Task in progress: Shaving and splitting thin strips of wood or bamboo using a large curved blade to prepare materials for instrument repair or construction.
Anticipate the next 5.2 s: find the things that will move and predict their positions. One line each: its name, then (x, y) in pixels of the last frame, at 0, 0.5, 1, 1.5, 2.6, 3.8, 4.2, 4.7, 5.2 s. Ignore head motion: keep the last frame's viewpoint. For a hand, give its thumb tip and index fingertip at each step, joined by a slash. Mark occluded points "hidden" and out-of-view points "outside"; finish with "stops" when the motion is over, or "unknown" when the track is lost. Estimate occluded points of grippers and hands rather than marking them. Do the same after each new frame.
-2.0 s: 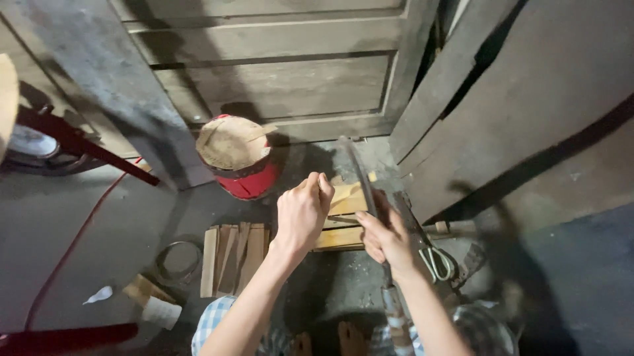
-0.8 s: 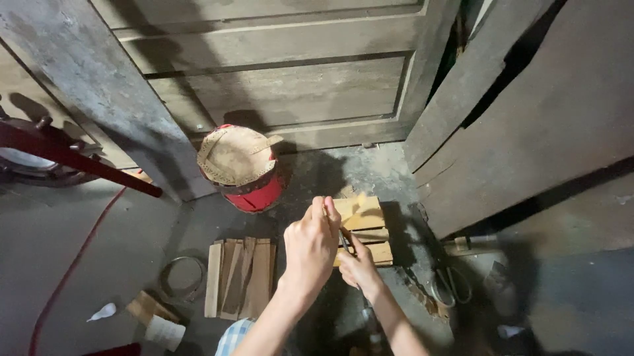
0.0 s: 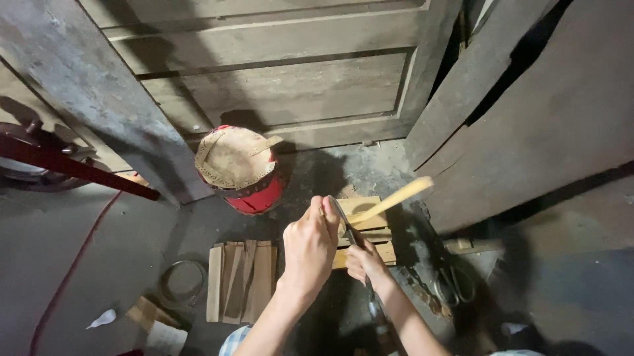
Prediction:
large curved blade: (357, 240) (347, 241) (357, 248) (331, 254) (326, 260) (354, 293) (356, 285) (343, 247) (343, 245)
green-backed bamboo strip: (325, 210) (315, 224) (291, 291) (265, 273) (253, 262) (326, 224) (331, 217) (314, 224) (307, 229)
left hand: (329, 204)/(325, 221) (323, 221)/(317, 232) (341, 279)/(332, 232) (308, 260)/(315, 249) (285, 247)/(312, 248) (329, 233)/(323, 235) (337, 225)/(330, 228) (330, 228)/(335, 229) (324, 227)/(332, 228)
right hand: (346, 250)/(342, 234) (340, 253)/(338, 229) (351, 264)/(365, 219) (324, 271)/(346, 231) (314, 269)/(318, 246) (327, 261)/(325, 241) (330, 253)/(329, 234) (337, 256)/(331, 237) (338, 255)/(331, 235)

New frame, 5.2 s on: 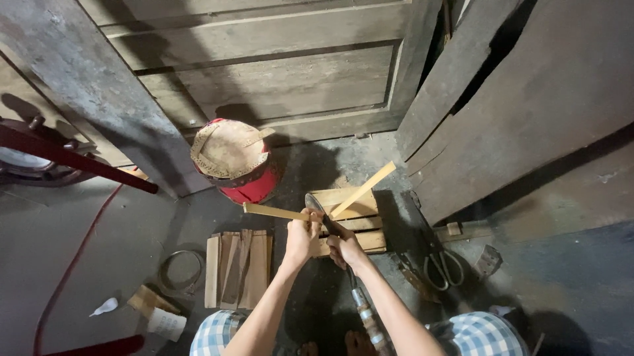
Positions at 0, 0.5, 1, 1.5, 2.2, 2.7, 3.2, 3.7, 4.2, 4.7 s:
large curved blade: (333, 231) (333, 230) (342, 228) (318, 239) (321, 232) (318, 238) (315, 239) (313, 241) (312, 257) (322, 256)
green-backed bamboo strip: (297, 216) (291, 221) (289, 219) (267, 220) (243, 273) (241, 275) (222, 257) (252, 250) (211, 249) (211, 253)
left hand: (314, 213)/(321, 214) (308, 215)/(319, 216) (298, 215)/(307, 217) (284, 217)/(292, 219) (285, 253)/(281, 221) (260, 233)/(278, 257) (217, 226)/(251, 251) (250, 221)/(281, 246) (211, 221)/(242, 245) (209, 225)/(242, 245)
right hand: (328, 241)/(322, 222) (329, 240)/(321, 220) (338, 239)/(336, 224) (310, 244)/(317, 212) (317, 247)/(332, 210) (310, 249)/(324, 217) (309, 252)/(322, 222) (310, 254)/(321, 236) (310, 268)/(325, 243) (318, 275)/(315, 277)

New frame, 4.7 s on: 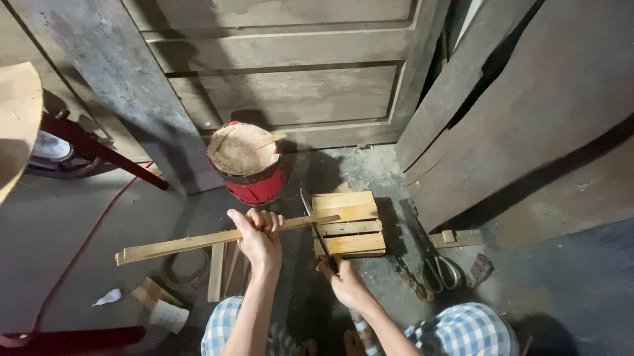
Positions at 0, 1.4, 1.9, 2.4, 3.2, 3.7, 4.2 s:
large curved blade: (326, 252) (389, 229) (368, 251) (371, 268) stops
green-backed bamboo strip: (230, 236) (264, 196) (259, 183) (250, 177) (288, 148) (282, 152) (304, 157)
left hand: (230, 211)/(258, 232) (259, 175)/(280, 183) (268, 172)/(288, 180) (250, 162)/(276, 163) (285, 148)/(308, 170) (285, 159)/(309, 183) (306, 166)/(326, 192)
right hand: (323, 269)/(320, 272) (374, 253)/(386, 249) (368, 298)/(385, 275) (299, 211)/(305, 229) (329, 189)/(320, 215) (349, 186)/(329, 195) (344, 185)/(329, 195)

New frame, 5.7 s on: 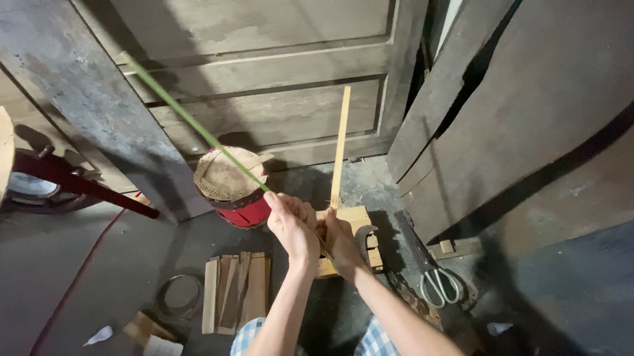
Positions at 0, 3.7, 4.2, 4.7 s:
green-backed bamboo strip: (253, 178) (306, 204) (359, 219) (333, 217)
left hand: (266, 194)/(294, 218) (296, 232)/(326, 245) (332, 242)/(342, 253) (311, 227)/(308, 212)

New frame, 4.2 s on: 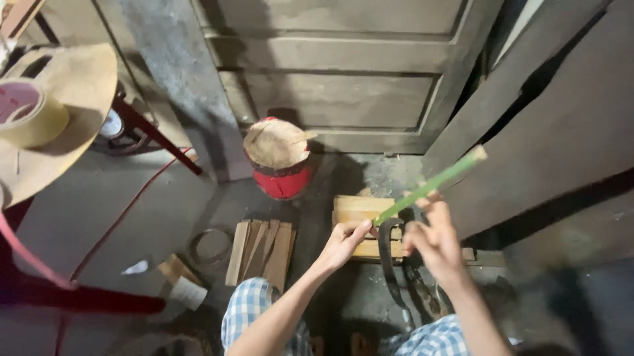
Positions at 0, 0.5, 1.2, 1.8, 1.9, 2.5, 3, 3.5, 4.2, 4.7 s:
large curved blade: (387, 267) (387, 267) (387, 267) (387, 267) (387, 267) (387, 267) (391, 268) (440, 260) (363, 207) (351, 224)
green-backed bamboo strip: (406, 201) (376, 198) (354, 192) (307, 210) (309, 205) (290, 205) (324, 196) (326, 206) (327, 213) (333, 214)
left hand: (374, 219)/(381, 232) (357, 202)/(355, 188) (356, 181)/(358, 183) (232, 178)/(241, 175) (237, 181)/(246, 178) (212, 176)/(225, 171) (315, 178)/(317, 176) (331, 210)/(320, 218) (330, 220)/(320, 228) (335, 222)/(326, 229)
right hand: (410, 223)/(416, 193) (374, 208)/(366, 207) (351, 209)/(352, 193) (372, 232)/(372, 247) (375, 229)/(374, 244) (414, 230)/(411, 231) (394, 320)/(394, 322) (432, 268)/(426, 298) (411, 234)/(352, 211) (360, 225)/(343, 232)

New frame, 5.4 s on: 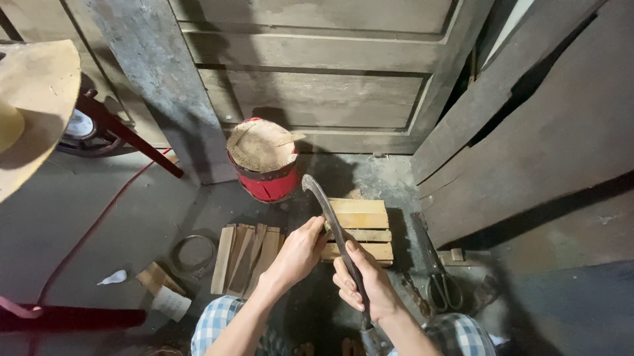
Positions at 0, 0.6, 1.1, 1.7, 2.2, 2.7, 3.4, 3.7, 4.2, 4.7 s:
large curved blade: (345, 252) (349, 249) (352, 244) (355, 242) (355, 242) (353, 241) (364, 234) (365, 234) (362, 239) (361, 241)
right hand: (349, 244)/(325, 234) (345, 242)/(324, 236) (346, 240)/(331, 250) (347, 240)/(327, 228) (349, 243)/(330, 243) (350, 242)/(334, 250) (361, 244)/(340, 251) (361, 246)/(340, 247) (356, 239)/(349, 260) (356, 252)/(338, 226)

